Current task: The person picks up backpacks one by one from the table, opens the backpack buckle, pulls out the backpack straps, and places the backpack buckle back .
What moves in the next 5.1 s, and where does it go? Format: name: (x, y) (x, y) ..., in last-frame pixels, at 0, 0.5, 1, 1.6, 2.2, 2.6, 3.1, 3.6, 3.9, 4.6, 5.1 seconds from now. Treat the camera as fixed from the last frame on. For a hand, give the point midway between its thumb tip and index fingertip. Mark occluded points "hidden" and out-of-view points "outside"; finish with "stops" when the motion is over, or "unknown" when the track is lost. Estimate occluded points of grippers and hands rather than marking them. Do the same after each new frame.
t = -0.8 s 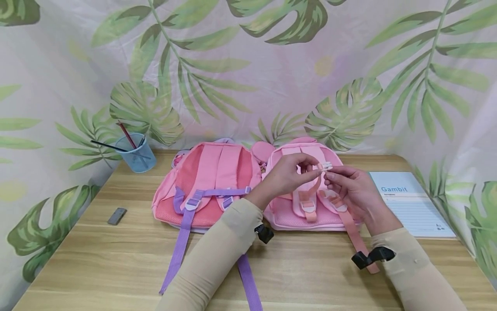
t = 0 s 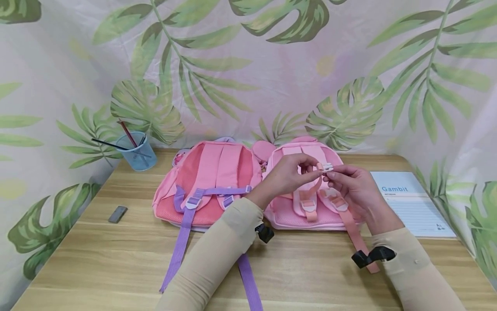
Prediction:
pink backpack chest strap with buckle: (325, 168) (325, 168) (332, 170) (335, 169) (335, 169) (338, 167) (337, 168) (345, 171) (352, 174) (357, 191) (356, 194)
left hand: (310, 172) (309, 173) (311, 176) (303, 192) (301, 196) stops
right hand: (317, 169) (317, 170) (320, 171) (325, 168) (326, 168) (331, 166) (331, 167) (339, 169) (346, 174) (352, 192) (349, 194)

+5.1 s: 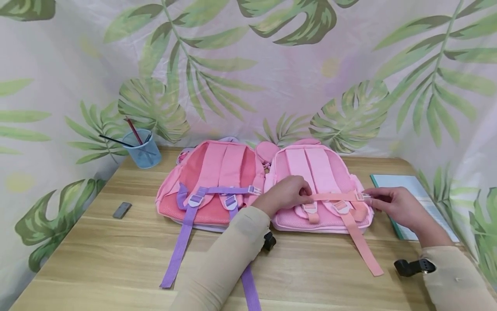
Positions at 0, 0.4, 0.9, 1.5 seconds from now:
left hand: (301, 198) (301, 197) (301, 194) (284, 169)
right hand: (352, 197) (351, 197) (354, 195) (355, 171)

